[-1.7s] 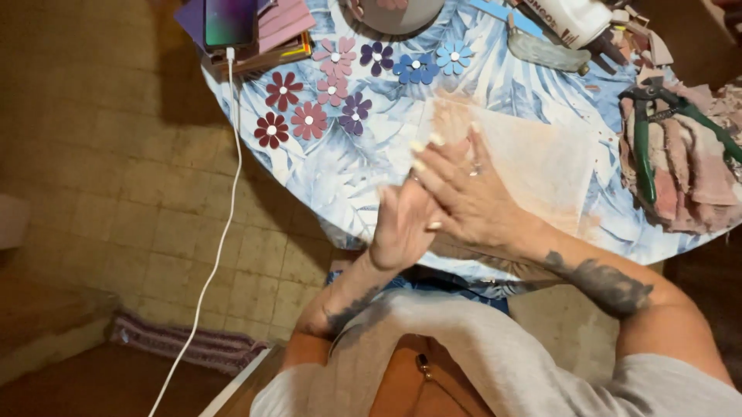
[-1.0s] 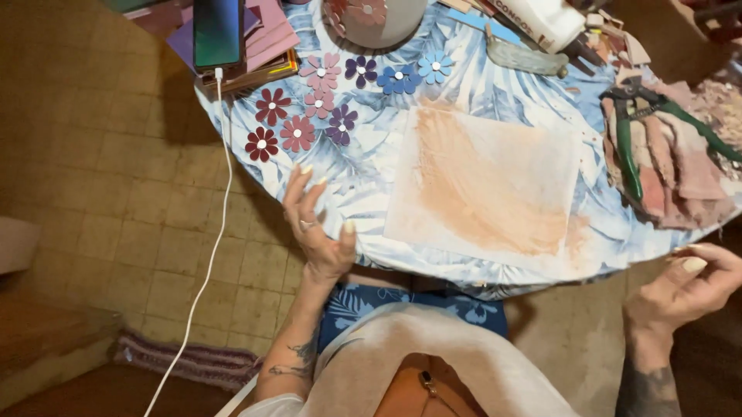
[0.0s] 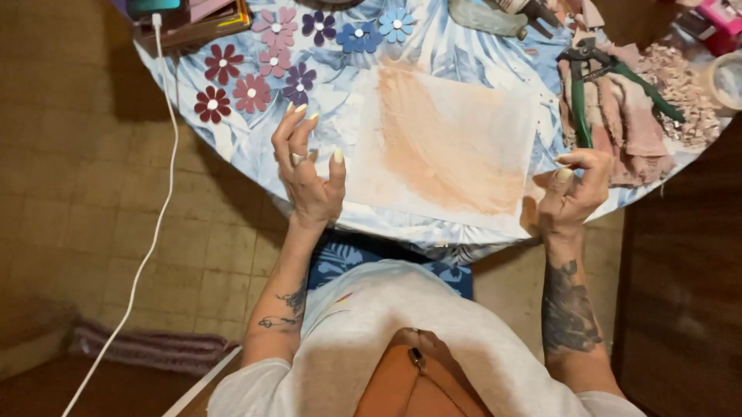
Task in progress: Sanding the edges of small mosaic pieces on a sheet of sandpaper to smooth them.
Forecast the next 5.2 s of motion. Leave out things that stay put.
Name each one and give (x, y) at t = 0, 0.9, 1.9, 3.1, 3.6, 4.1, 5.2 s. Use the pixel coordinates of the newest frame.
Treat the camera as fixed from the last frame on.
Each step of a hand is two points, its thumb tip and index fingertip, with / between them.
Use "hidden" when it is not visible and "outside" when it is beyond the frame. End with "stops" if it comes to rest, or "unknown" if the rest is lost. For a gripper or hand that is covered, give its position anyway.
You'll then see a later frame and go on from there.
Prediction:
small round white mosaic piece: (274, 61) (274, 61) (274, 61) (275, 57) (275, 58) (276, 57) (393, 110)
dusty white sandpaper sheet: (444, 146) (443, 135) (426, 139) (430, 148) stops
left hand: (336, 152)/(316, 120) (368, 156)/(356, 124) (343, 153)/(330, 131) (266, 54)/(262, 50) (266, 52)/(262, 47) (267, 52)/(262, 46) (378, 98)/(378, 93)
right hand: (568, 171)/(563, 163) (522, 158)/(541, 145) (501, 160)/(522, 145) (529, 140)/(542, 137) (528, 142)/(540, 140) (527, 140)/(538, 141) (454, 125)/(444, 130)

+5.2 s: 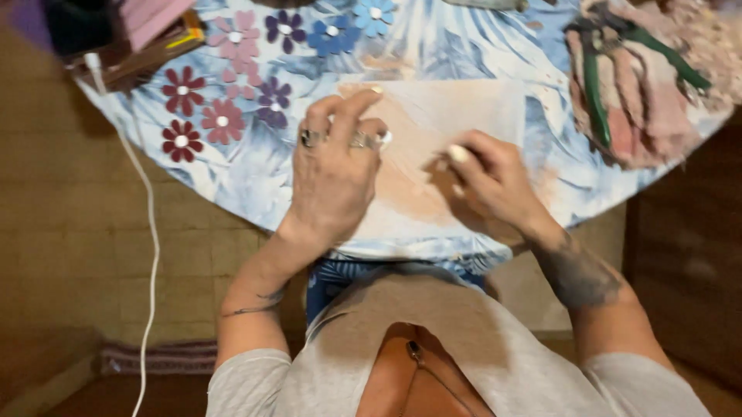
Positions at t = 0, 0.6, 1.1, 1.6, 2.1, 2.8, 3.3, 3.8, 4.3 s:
small round white mosaic piece: (385, 137) (422, 164) (418, 175) hidden hidden hidden hidden (464, 181) (448, 193)
left hand: (368, 136)/(368, 131) (416, 171)/(412, 151) (415, 183)/(415, 174) (432, 246)/(427, 202) (435, 252)/(428, 201) (434, 253)/(428, 201) (435, 257)/(428, 201) (436, 220)/(430, 183) (437, 200)/(443, 185)
right hand: (457, 149)/(445, 152) (426, 159)/(429, 168) (421, 171)/(429, 179) (459, 184)/(466, 185) (433, 167)/(439, 168) (446, 186)/(454, 181) (392, 102)/(398, 115) (472, 179)/(472, 184) (449, 183)/(452, 199)

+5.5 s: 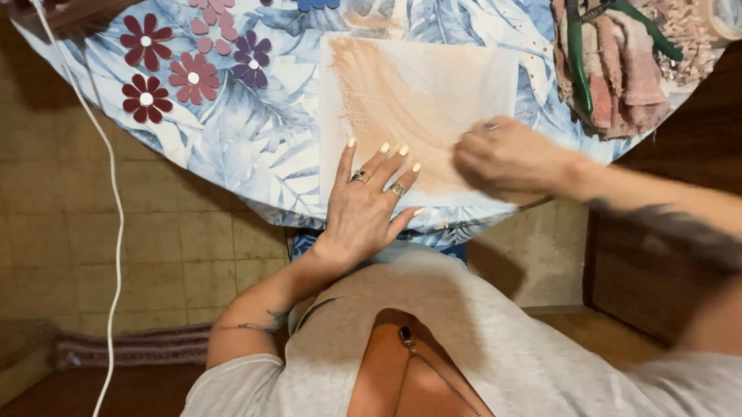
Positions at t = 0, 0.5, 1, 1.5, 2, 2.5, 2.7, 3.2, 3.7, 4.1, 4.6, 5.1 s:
small round white mosaic piece: hidden (435, 143) (439, 147) (433, 144) (427, 141) (420, 138) (421, 140) (431, 137) (440, 135) (447, 133) (435, 138) hidden
left hand: (421, 207)/(417, 169) (429, 159)/(434, 133) (429, 164)/(427, 145) (418, 210)/(414, 164) (419, 205)/(413, 165) (414, 155)/(417, 132) (414, 153)/(417, 138) (415, 196)/(408, 162) (416, 203)/(407, 162) (422, 165)/(419, 129) (429, 150)/(434, 132) (423, 189)/(419, 159)
right hand: (467, 164)/(470, 160) (437, 140)/(442, 154) (443, 144)/(450, 155) (382, 72)/(390, 88) (498, 130)/(505, 126) (424, 137)/(432, 151) (425, 137)/(430, 152) (435, 145)/(442, 140) (432, 148)/(440, 142) (454, 130)/(458, 142) (438, 134)/(442, 153) (471, 149)/(480, 151)

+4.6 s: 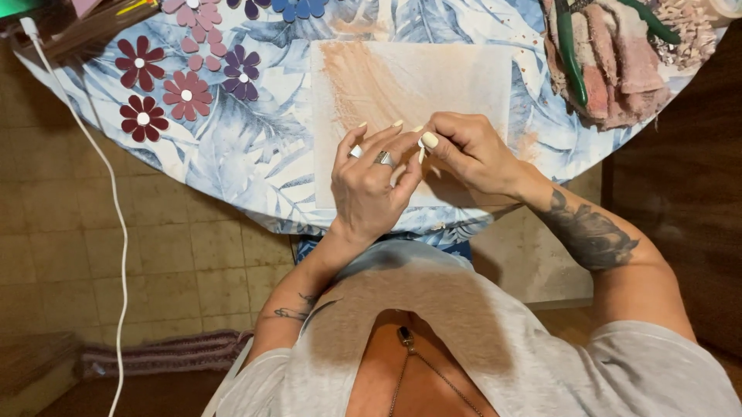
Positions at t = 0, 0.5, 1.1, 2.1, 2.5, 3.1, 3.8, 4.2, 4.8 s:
small round white mosaic piece: (422, 142) hidden hidden hidden (425, 124) hidden hidden (423, 136) (423, 138)
left hand: (417, 155)/(420, 136) (415, 193)/(408, 163) (414, 210)/(406, 169) (412, 193)/(405, 153) (413, 144)/(421, 114) (410, 164)/(405, 141) (412, 198)/(393, 157) (402, 156)/(402, 121) (417, 149)/(419, 140)
right hand: (424, 138)/(430, 156) (462, 149)/(472, 151) (402, 132)/(415, 130) (470, 121)/(478, 116) (430, 121)/(438, 141) (448, 142)/(456, 145) (402, 129)/(414, 122) (428, 135)/(434, 143) (425, 137)/(433, 155)

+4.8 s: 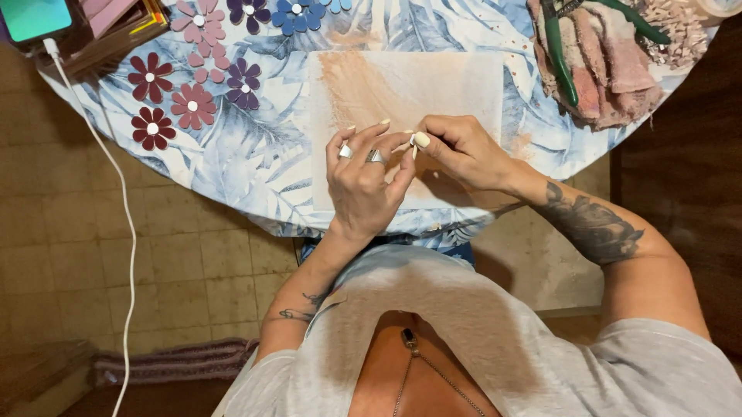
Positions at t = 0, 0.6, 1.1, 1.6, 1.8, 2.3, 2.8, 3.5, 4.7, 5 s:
left hand: (409, 151)/(409, 142) (400, 190)/(388, 155) (403, 196)/(387, 156) (396, 159)/(396, 129) (397, 157)/(399, 139) (405, 187)/(396, 160) (405, 201)/(396, 162) (407, 207)/(396, 162) (405, 156)/(406, 142) (407, 169)/(404, 148)
right hand: (416, 138)/(424, 156) (426, 149)/(433, 148) (403, 133)/(418, 129) (404, 139)/(416, 154) (405, 137)/(417, 154) (452, 151)/(460, 151) (349, 72)/(364, 81) (336, 74)/(356, 77) (411, 139)/(423, 157) (432, 147)/(442, 150)

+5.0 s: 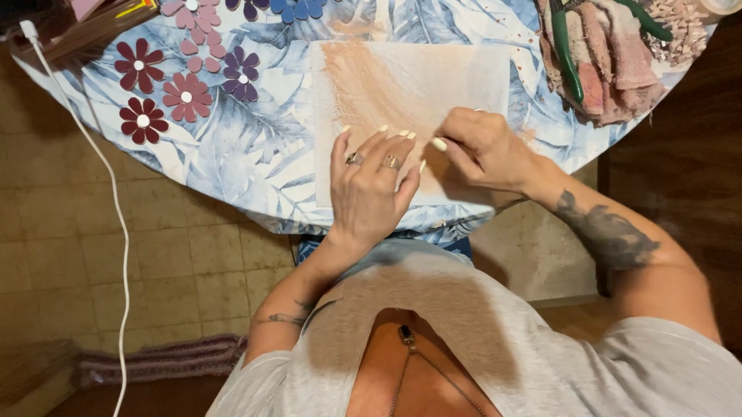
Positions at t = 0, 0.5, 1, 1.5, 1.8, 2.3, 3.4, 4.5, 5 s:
left hand: (417, 166)/(414, 144) (413, 194)/(404, 153) (415, 173)/(407, 139) (421, 150)/(427, 131) (425, 152)/(430, 139) (413, 194)/(405, 157) (418, 155)/(420, 138) (413, 197)/(403, 159) (406, 161)/(413, 125)
right hand: (441, 143)/(450, 146) (363, 60)/(374, 65) (477, 129)/(479, 126) (429, 134)/(439, 149) (434, 135)/(442, 152) (387, 107)/(394, 118) (428, 139)/(437, 159) (437, 134)/(442, 130) (417, 135)/(417, 156)

